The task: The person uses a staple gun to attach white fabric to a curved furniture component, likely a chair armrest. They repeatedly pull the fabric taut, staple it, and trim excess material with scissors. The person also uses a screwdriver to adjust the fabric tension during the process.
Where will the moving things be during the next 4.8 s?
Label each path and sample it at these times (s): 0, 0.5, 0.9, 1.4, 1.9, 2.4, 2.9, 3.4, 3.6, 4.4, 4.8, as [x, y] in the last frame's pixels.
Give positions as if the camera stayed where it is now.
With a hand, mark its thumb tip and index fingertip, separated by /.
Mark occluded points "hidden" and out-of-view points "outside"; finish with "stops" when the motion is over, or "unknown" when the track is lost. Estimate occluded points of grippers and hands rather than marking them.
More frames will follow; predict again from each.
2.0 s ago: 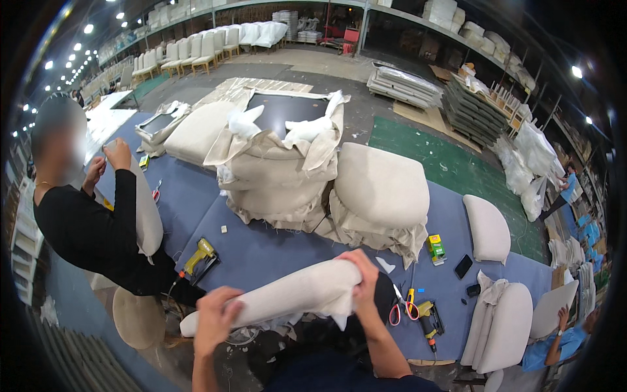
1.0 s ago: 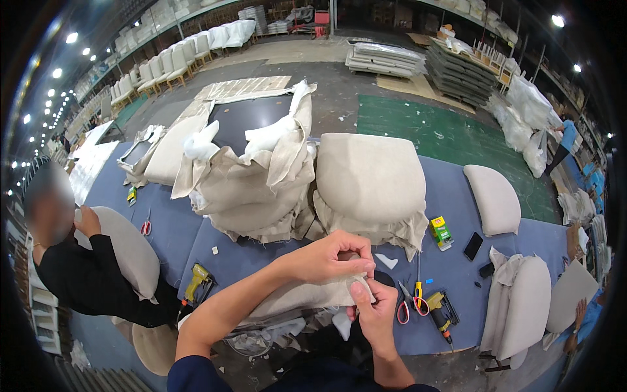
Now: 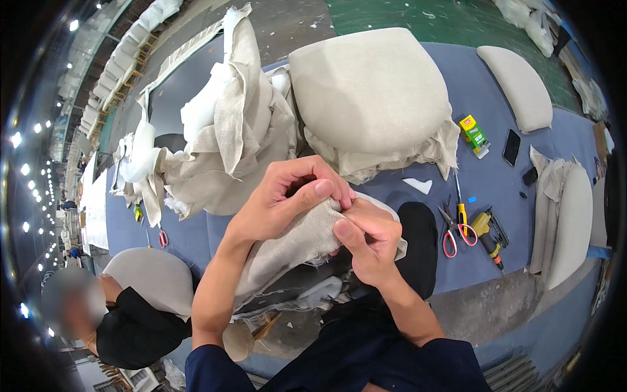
beige fabric-covered chair cushion with black backing: [294, 250] [258, 329] [279, 341] [305, 331] [301, 317] [279, 312] [286, 292] [282, 293] [281, 295] [313, 294] [315, 278]
left hand: [329, 184]/[332, 198] [281, 288]/[281, 267] [280, 314]/[279, 304] [338, 319]/[328, 309] [370, 274]/[353, 268] [349, 263]/[347, 261] [306, 281]/[322, 238] [294, 295]/[305, 265] [288, 303]/[296, 272] [310, 321]/[311, 290] [309, 276]/[303, 253]
right hand: [335, 222]/[335, 237] [301, 282]/[310, 274] [317, 282]/[315, 270] [363, 299]/[376, 283] [374, 264]/[383, 277] [341, 273]/[359, 291] [311, 282]/[333, 296] [304, 301]/[325, 306] [299, 307]/[321, 308] [322, 318]/[327, 319] [399, 257]/[393, 250]

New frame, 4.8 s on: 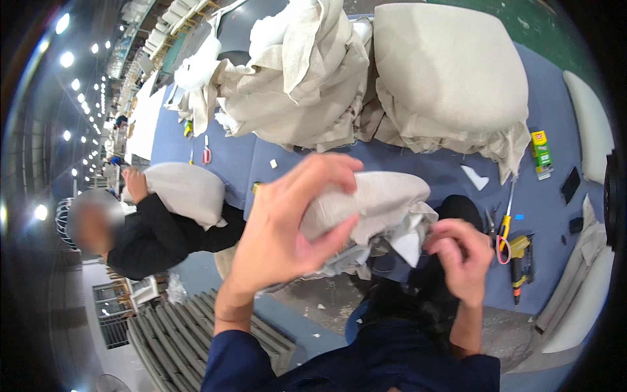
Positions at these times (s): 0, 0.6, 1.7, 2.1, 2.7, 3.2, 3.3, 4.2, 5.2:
beige fabric-covered chair cushion with black backing: [348, 220] [317, 237] [320, 247] [322, 257] [342, 253] [368, 257] [374, 252] [333, 248] [318, 242]
yellow pneumatic staple gun: [520, 260] [520, 248] [440, 239] [489, 247] [531, 263] [531, 278] [531, 278] [533, 263] [451, 245]
red-and-white handled scissors: [498, 243] [498, 243] [498, 243] [498, 243] [498, 243] [479, 229] [491, 228] [525, 225] [525, 225]
left hand: [341, 218]/[345, 187] [363, 154]/[351, 129] [386, 167]/[383, 139] [400, 190]/[392, 156] [375, 201]/[381, 171] [371, 204]/[378, 174] [365, 199]/[374, 170] [395, 140]/[394, 154] [407, 124]/[390, 132]
right hand: [438, 238]/[435, 227] [513, 259]/[529, 245] [424, 218]/[436, 206] [464, 234]/[478, 214] [523, 268]/[533, 258] [484, 234]/[483, 222] [490, 233]/[489, 219] [526, 266]/[537, 257] [443, 216]/[453, 200]

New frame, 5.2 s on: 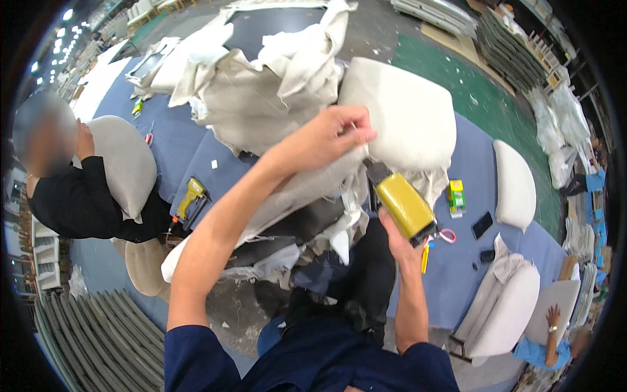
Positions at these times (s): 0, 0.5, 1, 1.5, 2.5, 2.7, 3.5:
beige fabric-covered chair cushion with black backing: [284, 216] [275, 231] [274, 224] [271, 232] [265, 229] [256, 232] [242, 242]
yellow pneumatic staple gun: [402, 204] [406, 195] [423, 205] [447, 265] [437, 293] stops
yellow-and-blue handled screwdriver: [425, 258] [425, 258] [425, 258] [425, 258] [405, 284] [394, 254] [407, 222]
left hand: [374, 137]/[358, 142] [379, 131]/[361, 132] [371, 155]/[367, 144] [354, 154]/[352, 149] [356, 137]/[354, 149] [333, 123]/[338, 152] [309, 152]/[323, 158]
right hand: [378, 214]/[387, 203] [387, 205]/[397, 196] [407, 213]/[419, 200] [434, 272]/[450, 269] [419, 283]/[412, 275] [407, 255]/[410, 247] [425, 240]/[428, 219]

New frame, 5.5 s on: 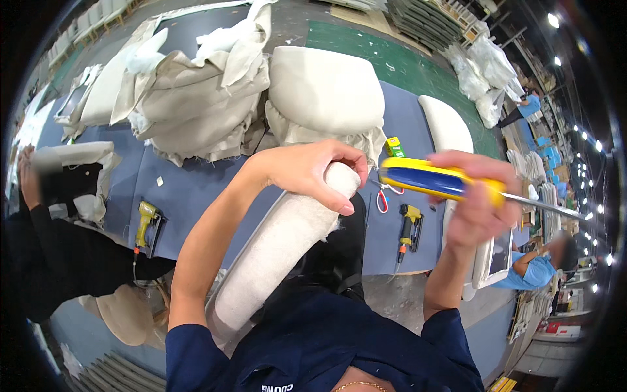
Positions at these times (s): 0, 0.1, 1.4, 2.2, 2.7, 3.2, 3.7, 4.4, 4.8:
beige fabric-covered chair cushion with black backing: [279, 250] [276, 247] [263, 206] [263, 182] [247, 194] [274, 175] [275, 180] [261, 192] [265, 190]
yellow pneumatic staple gun: [409, 228] [409, 228] [410, 217] [397, 164] [343, 165] [352, 161] [331, 168] [327, 168] [313, 175]
yellow-and-blue handled screwdriver: [446, 183] [413, 174] hidden hidden hidden [366, 237] stops
left hand: [347, 215]/[355, 189] [345, 212]/[356, 186] [308, 166]/[299, 125] [314, 84]/[311, 93] [305, 95]/[300, 106] [316, 117]/[321, 92] [301, 137]/[331, 98] [296, 123]/[285, 112] [276, 148]/[296, 101]
right hand: [470, 176]/[469, 164] [422, 166]/[418, 155] [390, 218]/[403, 208] [384, 172]/[382, 171] [328, 176]/[337, 167] [337, 159]/[340, 153] [325, 171]/[332, 168] [317, 176]/[323, 167] [302, 184]/[309, 173]

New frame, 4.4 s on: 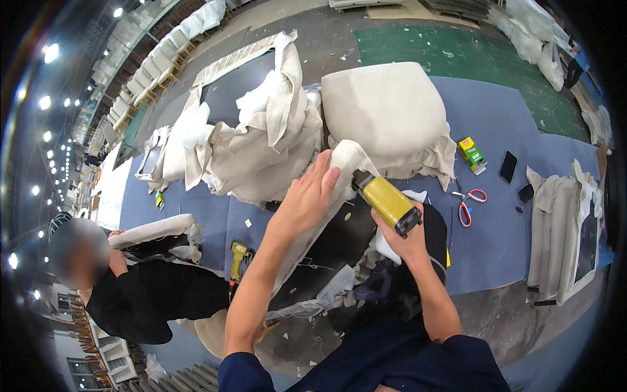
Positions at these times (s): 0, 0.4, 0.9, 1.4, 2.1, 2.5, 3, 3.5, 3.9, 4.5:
beige fabric-covered chair cushion with black backing: [318, 240] [319, 240] [303, 245] [310, 243] [302, 248] [295, 250] [297, 245] [291, 263] [302, 270] [279, 254]
yellow pneumatic staple gun: [387, 202] [375, 209] [372, 224] [367, 214] [361, 246] [344, 238] [336, 246] [363, 268] [355, 265] [303, 266]
left hand: [337, 172]/[330, 158] [327, 197]/[331, 151] [311, 199]/[311, 166] [311, 208]/[301, 174] [308, 232]/[304, 184] [284, 220]/[279, 197] [286, 248]/[275, 205] [261, 235]/[276, 220] [274, 249]/[295, 241] [262, 277]/[241, 254]
right hand: [372, 216]/[378, 206] [359, 226]/[367, 212] [355, 240]/[362, 227] [348, 233]/[356, 221] [345, 261]/[350, 247] [330, 251]/[334, 241] [327, 268]/[331, 247] [350, 286]/[352, 273] [344, 284]/[348, 273] [297, 285]/[301, 272]

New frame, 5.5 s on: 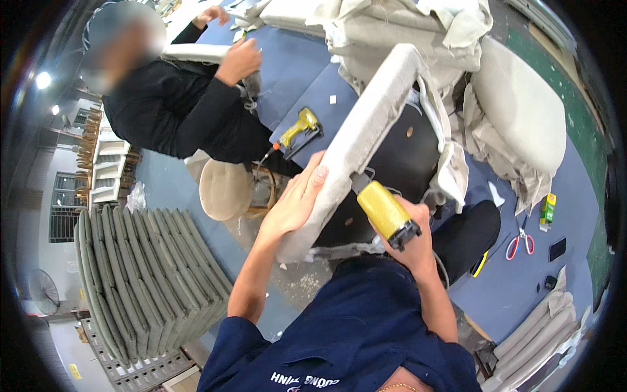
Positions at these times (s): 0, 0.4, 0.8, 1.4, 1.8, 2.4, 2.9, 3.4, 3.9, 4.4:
beige fabric-covered chair cushion with black backing: [377, 152] [382, 147] [377, 150] [372, 151] [376, 150] [362, 158] [362, 172] [394, 155] [408, 156] [395, 146]
yellow pneumatic staple gun: [385, 212] [377, 211] [377, 229] [371, 227] [362, 252] [359, 239] [356, 274] [444, 230] [441, 238] [467, 231]
left hand: [322, 166]/[322, 154] [332, 191]/[326, 146] [316, 194]/[322, 157] [323, 214]/[307, 174] [323, 231]/[317, 180] [308, 229]/[294, 197] [313, 258]/[308, 202] [330, 201]/[340, 185] [350, 210]/[356, 190] [383, 215]/[341, 172]
right hand: [368, 223]/[378, 206] [365, 226]/[369, 209] [364, 242]/[368, 227] [362, 244]/[367, 223] [361, 262]/[361, 244] [351, 251]/[351, 232] [354, 279]/[353, 264] [408, 250]/[413, 228] [408, 260]/[413, 234] [438, 251]/[443, 234]

